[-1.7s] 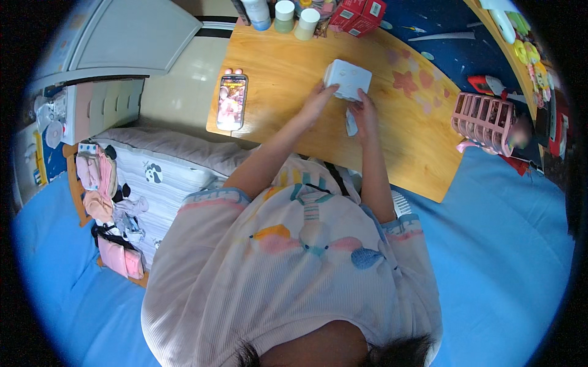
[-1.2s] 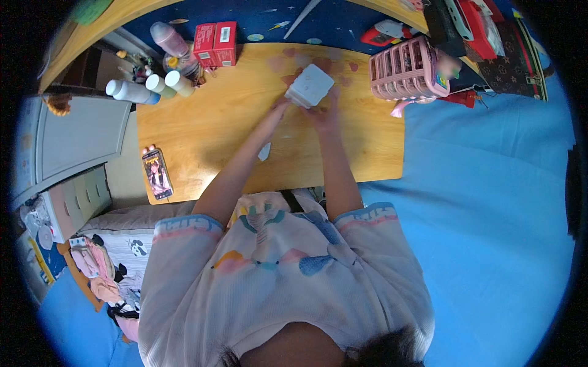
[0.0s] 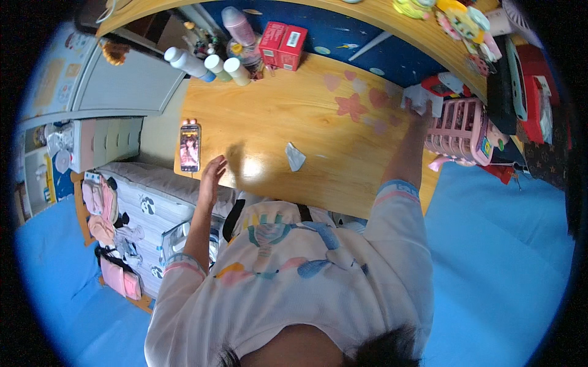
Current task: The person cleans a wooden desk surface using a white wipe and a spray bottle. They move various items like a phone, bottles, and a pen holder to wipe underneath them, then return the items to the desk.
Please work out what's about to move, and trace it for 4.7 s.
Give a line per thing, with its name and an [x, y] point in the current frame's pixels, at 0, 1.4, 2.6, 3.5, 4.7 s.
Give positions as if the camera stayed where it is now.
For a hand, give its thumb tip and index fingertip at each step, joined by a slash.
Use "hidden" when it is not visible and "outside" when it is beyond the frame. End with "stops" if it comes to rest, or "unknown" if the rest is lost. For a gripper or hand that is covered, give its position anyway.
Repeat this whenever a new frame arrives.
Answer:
red carton: [283, 46] [288, 48] [417, 121] [421, 125] [421, 125]
cream bottle with white cap: [237, 72] [237, 72] [237, 72] [237, 72] [346, 127]
left hand: [216, 160]/[224, 154] [190, 180]/[181, 163] [242, 168]/[238, 150] [185, 157]/[188, 151] [238, 68]/[223, 62]
right hand: [434, 102]/[428, 100] [282, 37]/[332, 34] [416, 115]/[444, 114] [290, 91]/[297, 91] [338, 127]/[351, 123]

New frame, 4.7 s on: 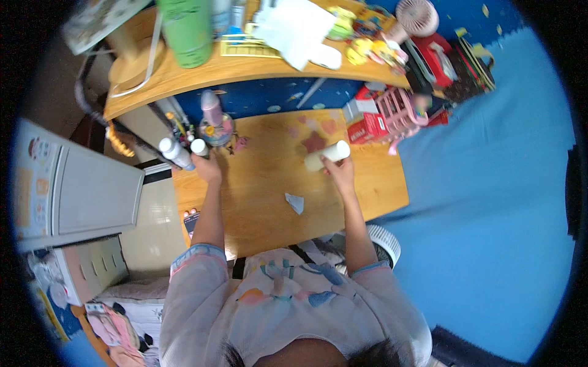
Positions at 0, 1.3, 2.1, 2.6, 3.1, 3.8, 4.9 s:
cream bottle with white cap: [327, 156] [346, 110] stops
green bottle with white cap: [200, 150] [329, 108] stops
tall white and blue bottle: [176, 154] [176, 154] [176, 154] [176, 154] [182, 167] [179, 159] [358, 118]
left hand: [213, 151]/[197, 151] [335, 115]/[326, 109] [246, 240]/[243, 232] [194, 255]/[198, 250] [195, 253]/[199, 248] [194, 262]/[187, 250] [203, 261]/[201, 256]
right hand: [321, 159]/[327, 153] [344, 119]/[359, 107] [314, 130]/[315, 130] [229, 168]/[232, 158] [188, 157]/[189, 137] [179, 164]/[186, 143] [350, 118]/[364, 113]

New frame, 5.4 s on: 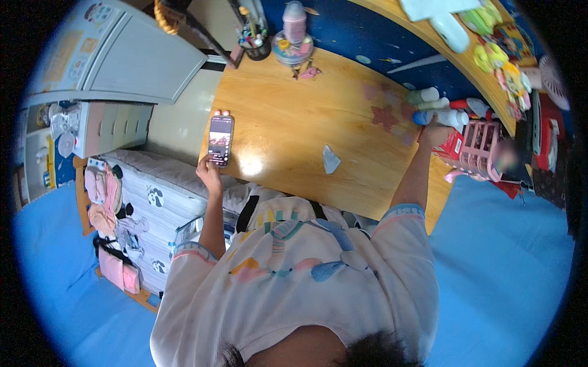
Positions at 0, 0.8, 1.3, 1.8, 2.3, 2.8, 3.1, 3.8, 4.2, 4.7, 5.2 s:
small pink keychain: [308, 72] [316, 70] [331, 100] [356, 140] [374, 150] [409, 146] [412, 131] [409, 136] [409, 136] hidden hidden
clear round tub with pink bottle on top: [293, 42] [293, 42] [292, 38] [302, 42] [356, 72] [409, 105] [412, 105] [409, 109] stops
black pen holder with pens: [255, 43] [255, 43] [255, 43] [255, 43] [255, 43] [255, 43] [255, 43] [251, 42] [275, 56] [406, 147] [402, 149]
left hand: [211, 162]/[213, 157] [201, 152]/[203, 146] [297, 53]/[275, 36] [312, 52]/[291, 31] [364, 84]/[350, 60] [410, 116]/[404, 90] [417, 119]/[411, 89] [264, 48]/[229, 46] [290, 67]/[260, 52] [404, 159]/[398, 129] [383, 176]/[384, 141]
right hand: [434, 113]/[447, 125] [307, 75]/[317, 69] [320, 100]/[328, 97] [344, 140]/[352, 140] [363, 148]/[370, 150] [398, 144]/[405, 145] [403, 131]/[421, 130] [353, 174]/[367, 169] [349, 183]/[364, 177] [351, 186]/[365, 178] [311, 177]/[323, 157]

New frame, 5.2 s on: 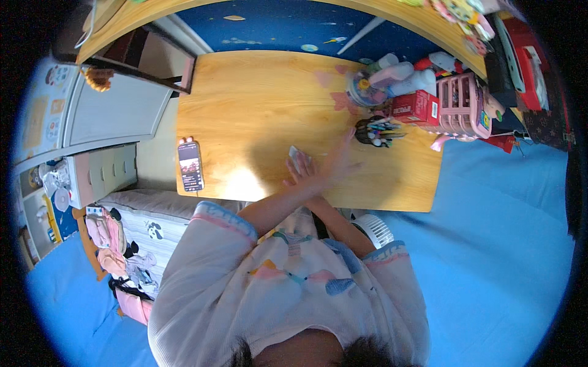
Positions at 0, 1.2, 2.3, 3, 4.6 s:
white wipe: [296, 156] [324, 80] [328, 66] [328, 62] [231, 129]
left hand: [358, 163]/[349, 127] [170, 161]/[169, 159] [168, 171]/[176, 176] [167, 171]/[174, 177] [165, 174]/[172, 180]
right hand: [286, 181]/[293, 158] [303, 93]/[323, 80] [309, 79]/[328, 66] [300, 55]/[327, 54] [233, 147]/[230, 129]

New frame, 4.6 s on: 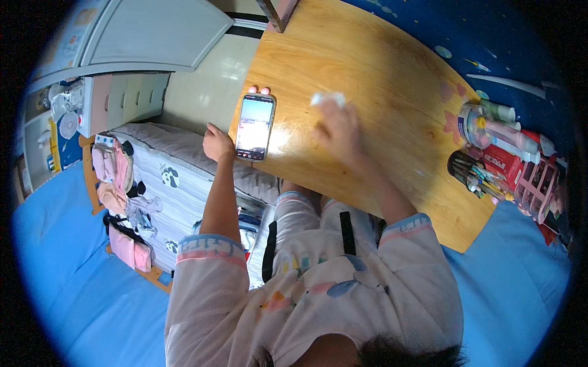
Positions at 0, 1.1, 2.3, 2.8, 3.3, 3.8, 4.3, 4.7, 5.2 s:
white wipe: [328, 99] [436, 96] [461, 82] [400, 29] [360, 8] [307, 69] [311, 0] [309, 5] [292, 42]
right hand: [323, 124]/[327, 100] [413, 115]/[429, 104] [436, 76]/[453, 74] [385, 40]/[400, 30] [335, 18]/[356, 5] [318, 86]/[312, 65] [304, 20]/[305, 4] [309, 25]/[306, 9] [303, 61]/[297, 42]

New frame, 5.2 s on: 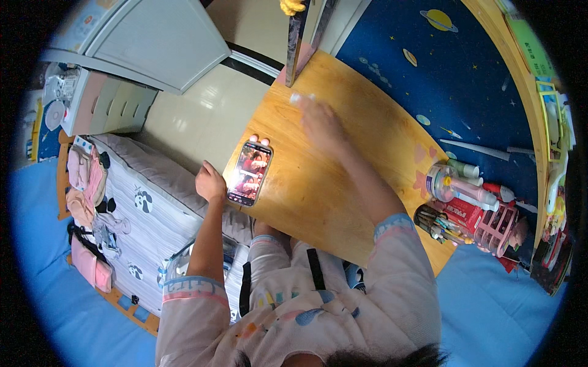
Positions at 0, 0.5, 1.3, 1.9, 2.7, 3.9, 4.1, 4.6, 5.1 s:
white wipe: [300, 98] [369, 78] [303, 121] [300, 153] [315, 74] [322, 55] [318, 59] [278, 100] [280, 86]
right hand: [306, 118]/[305, 100] [357, 91]/[367, 79] [308, 141]/[307, 122] [304, 175]/[299, 155] [301, 90]/[307, 73] [318, 61]/[322, 51] [313, 73]/[314, 64] [287, 107]/[283, 98] [277, 97]/[280, 92]

